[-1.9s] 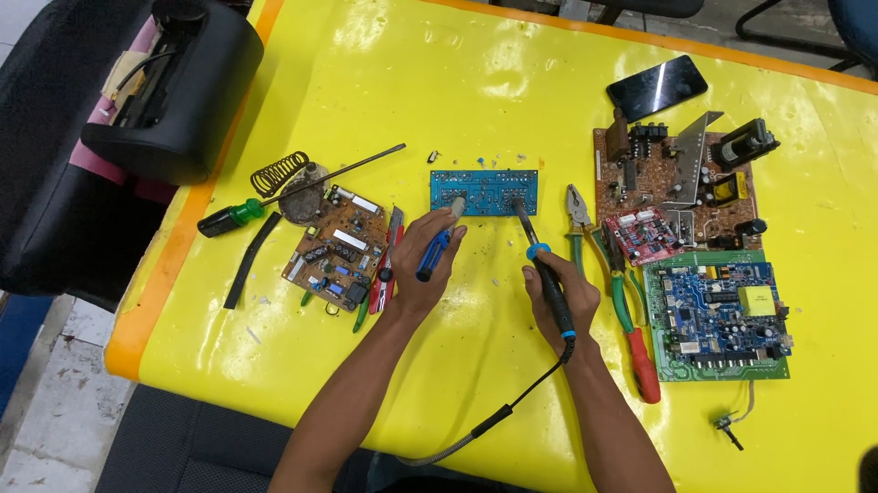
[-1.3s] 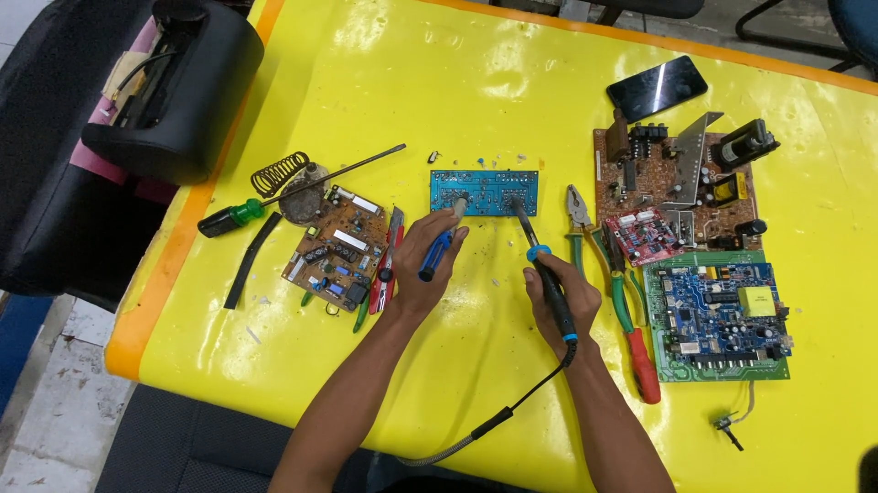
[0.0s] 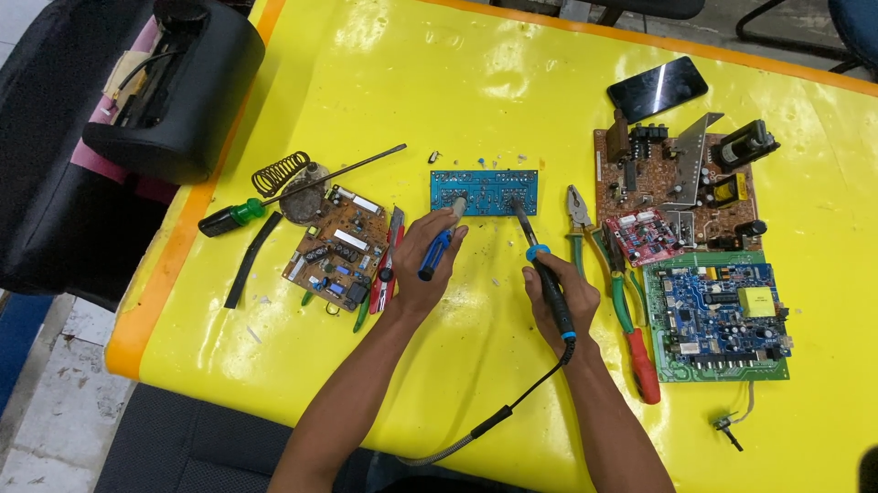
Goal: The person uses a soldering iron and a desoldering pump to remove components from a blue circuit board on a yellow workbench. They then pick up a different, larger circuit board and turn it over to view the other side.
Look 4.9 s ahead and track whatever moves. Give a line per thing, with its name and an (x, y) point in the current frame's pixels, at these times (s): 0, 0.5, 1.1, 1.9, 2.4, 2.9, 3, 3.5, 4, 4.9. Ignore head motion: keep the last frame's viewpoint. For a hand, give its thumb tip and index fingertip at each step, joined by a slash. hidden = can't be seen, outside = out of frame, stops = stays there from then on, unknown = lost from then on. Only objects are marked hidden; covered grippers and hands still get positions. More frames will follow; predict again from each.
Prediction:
black and blue soldering iron: (547, 278) (547, 279) (547, 280) (555, 280) (574, 266) (569, 269) (569, 269) (565, 275) stops
right hand: (529, 270)/(539, 258) (530, 271)/(540, 258) (530, 273)/(540, 260) (536, 272)/(547, 259) (559, 254)/(565, 240) (558, 254)/(559, 244) (559, 255)/(559, 247) (555, 263)/(555, 255) stops

